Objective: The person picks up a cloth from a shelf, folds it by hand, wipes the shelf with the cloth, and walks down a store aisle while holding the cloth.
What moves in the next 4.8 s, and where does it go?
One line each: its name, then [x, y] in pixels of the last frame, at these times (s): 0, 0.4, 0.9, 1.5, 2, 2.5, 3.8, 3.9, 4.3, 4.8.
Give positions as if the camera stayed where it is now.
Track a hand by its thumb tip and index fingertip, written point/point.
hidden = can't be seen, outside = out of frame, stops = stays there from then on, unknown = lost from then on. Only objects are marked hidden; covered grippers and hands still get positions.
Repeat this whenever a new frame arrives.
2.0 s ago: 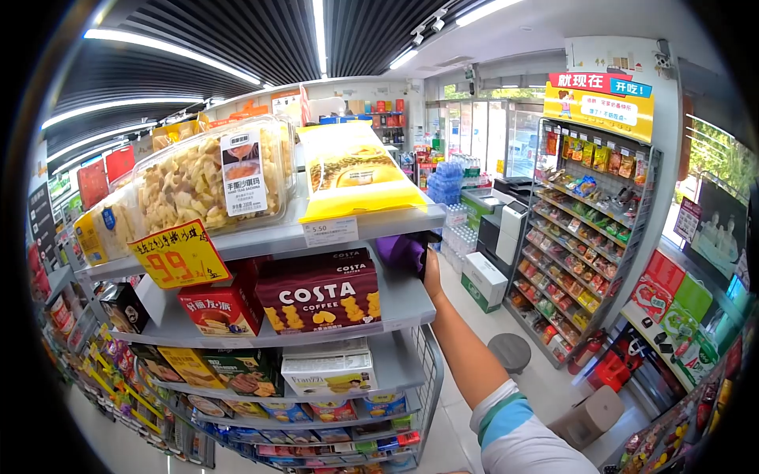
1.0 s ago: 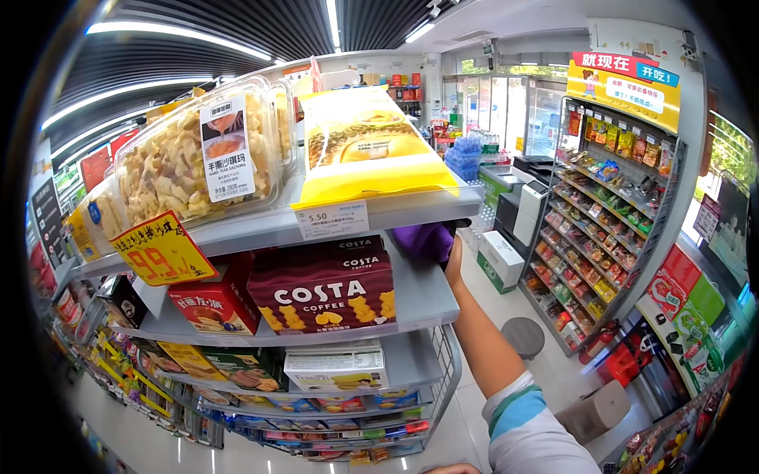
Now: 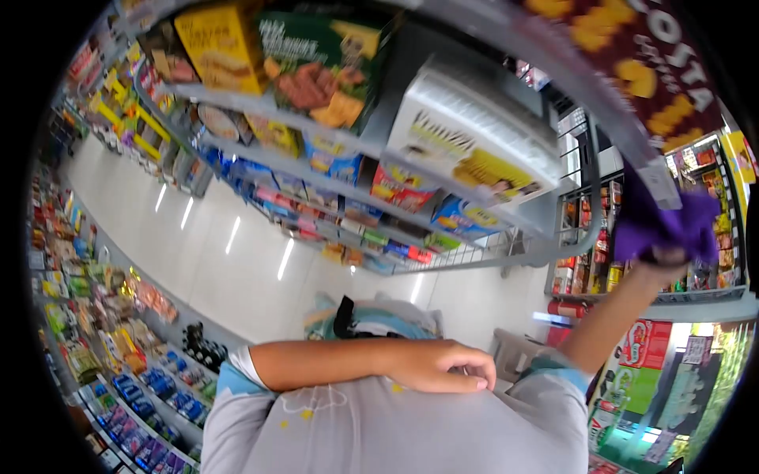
purple and gray cleaning cloth: [664, 228] [531, 356] [378, 309] [298, 287] [264, 303] [261, 312] [242, 325] [242, 326] [242, 325] [233, 327]
left hand: [481, 388]/[486, 390] [441, 354]/[447, 369] [342, 335]/[361, 296] [265, 298]/[268, 258] [213, 269]/[234, 287] [236, 302]/[247, 290] [214, 306]/[221, 295] [214, 309]/[220, 296] [218, 309]/[220, 304] [207, 306]/[209, 303]
right hand: [700, 241]/[688, 205] [584, 354]/[572, 317] [395, 304]/[384, 283] [362, 291]/[327, 273] [330, 291]/[297, 280] [308, 293]/[285, 297] [258, 353]/[250, 345] [261, 354]/[252, 345] [260, 356]/[255, 347] [252, 359]/[245, 350]

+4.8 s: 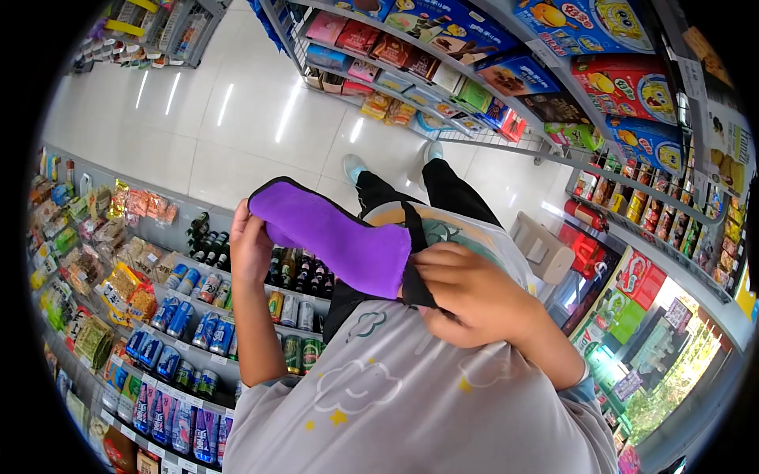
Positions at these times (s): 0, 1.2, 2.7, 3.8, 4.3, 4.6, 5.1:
purple and gray cleaning cloth: [342, 243] [340, 227] [366, 175] [406, 198] [397, 212] [409, 230] [417, 226]
left hand: [260, 208]/[262, 200] [192, 258]/[190, 249] [287, 185]/[281, 163] [392, 227]/[388, 198] [375, 247]/[382, 223] [354, 242]/[366, 229] [360, 181]/[375, 171]
right hand: [429, 309]/[416, 295] [492, 314]/[467, 255] [443, 192]/[445, 191] [440, 218]/[431, 196] [430, 256]/[425, 223] [445, 238]/[445, 223] [467, 210]/[468, 175]

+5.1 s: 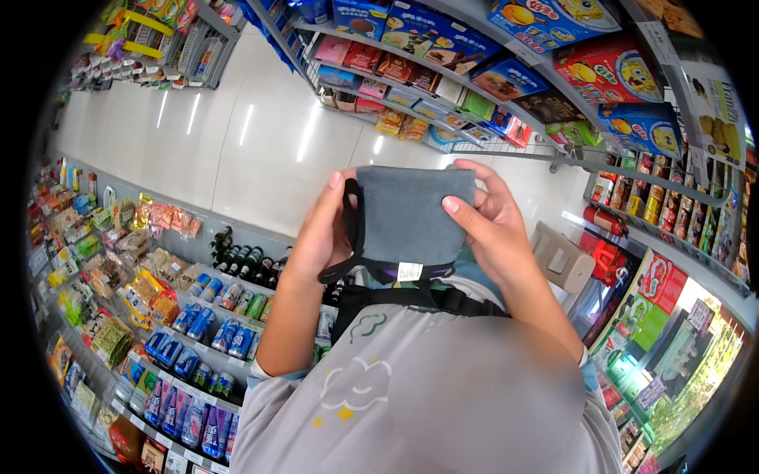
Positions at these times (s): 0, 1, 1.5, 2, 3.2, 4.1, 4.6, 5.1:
purple and gray cleaning cloth: [407, 219] [493, 235] [589, 249] [640, 254] [660, 263] [702, 204] [704, 204] [697, 178]
left hand: [354, 181]/[370, 173] [477, 236]/[466, 205] [606, 214]/[597, 206] [654, 248]/[645, 233] [664, 256]/[671, 232] [560, 228]/[561, 221] [559, 239]/[560, 230] [552, 240]/[549, 233]
right hand: [450, 202]/[452, 171] [538, 218]/[514, 200] [599, 239]/[567, 226] [645, 262]/[635, 238] [658, 264]/[664, 230] [712, 204]/[713, 206] [713, 198]/[711, 202] [712, 164]/[709, 166]

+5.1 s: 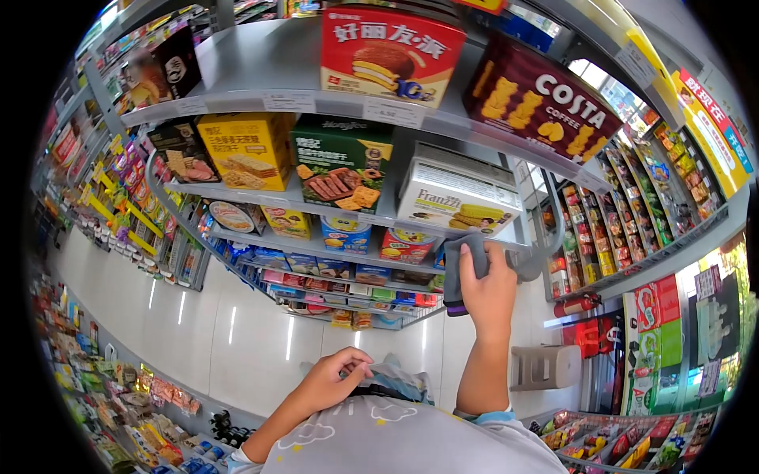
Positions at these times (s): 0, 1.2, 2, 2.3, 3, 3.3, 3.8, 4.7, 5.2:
purple and gray cleaning cloth: [463, 270] [330, 344] [325, 359] [337, 363] [335, 359] [335, 359] [328, 357] stops
left hand: [365, 368]/[368, 364] [327, 351]/[313, 337] [295, 340]/[300, 333] [316, 354]/[325, 352] [317, 357]/[326, 349] [322, 358]/[319, 339] [325, 360]/[329, 351] [313, 346]/[322, 340] [310, 343]/[326, 339]
right hand: [467, 250]/[481, 248] [343, 349]/[348, 310] [337, 356]/[341, 344] [356, 331]/[351, 332] [357, 331]/[346, 335] [337, 368]/[331, 349] [339, 362]/[333, 349] [344, 348]/[343, 333] [342, 348]/[338, 337]

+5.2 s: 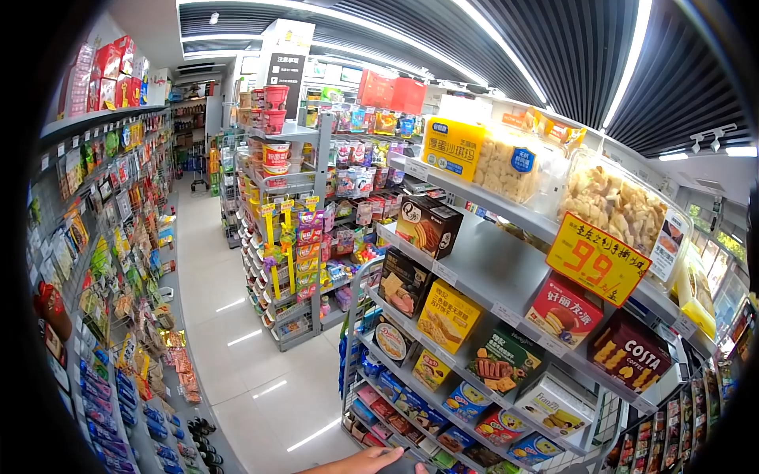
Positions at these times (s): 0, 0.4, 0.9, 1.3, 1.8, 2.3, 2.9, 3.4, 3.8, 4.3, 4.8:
purple and gray cleaning cloth: [401, 465] [399, 466] [400, 466] [400, 466] [399, 467] [398, 468] [394, 470] [394, 472] outside outside [356, 387]
left hand: [399, 451]/[405, 456] [399, 450]/[404, 456] [397, 449]/[406, 458] [394, 446]/[407, 457] [393, 446]/[405, 456] [393, 448]/[404, 458] [391, 449]/[402, 459] [397, 454]/[405, 461] [407, 469]/[403, 470] outside/[423, 471] [365, 392]/[350, 376]

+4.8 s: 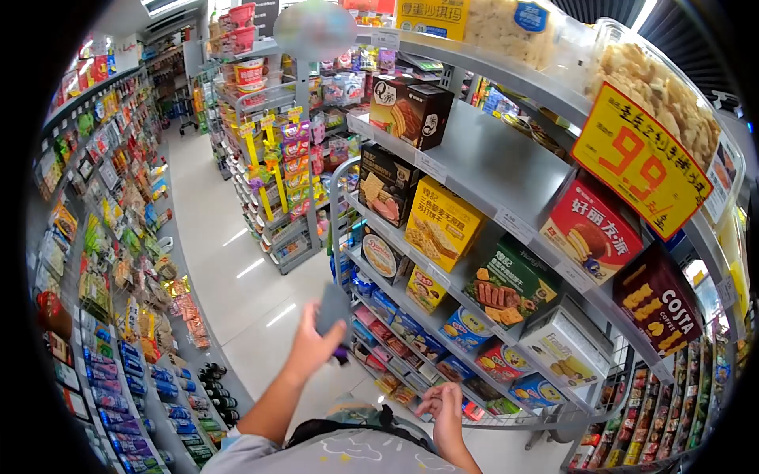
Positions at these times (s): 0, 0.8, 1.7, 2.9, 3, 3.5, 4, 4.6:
purple and gray cleaning cloth: [334, 318] [349, 212] [427, 286] [553, 469] outside outside outside [426, 471]
left hand: [345, 323]/[328, 303] [359, 219]/[347, 194] [428, 290]/[422, 272] [542, 469]/[548, 462] outside/[533, 472] [488, 472]/[485, 473] [443, 462]/[448, 466] [453, 473]/[443, 472]
right hand: [448, 389]/[438, 390] [406, 384]/[392, 387] [413, 405]/[399, 406] outside/[525, 470] outside/[525, 467] outside/[499, 469] outside [458, 464]/[465, 464]

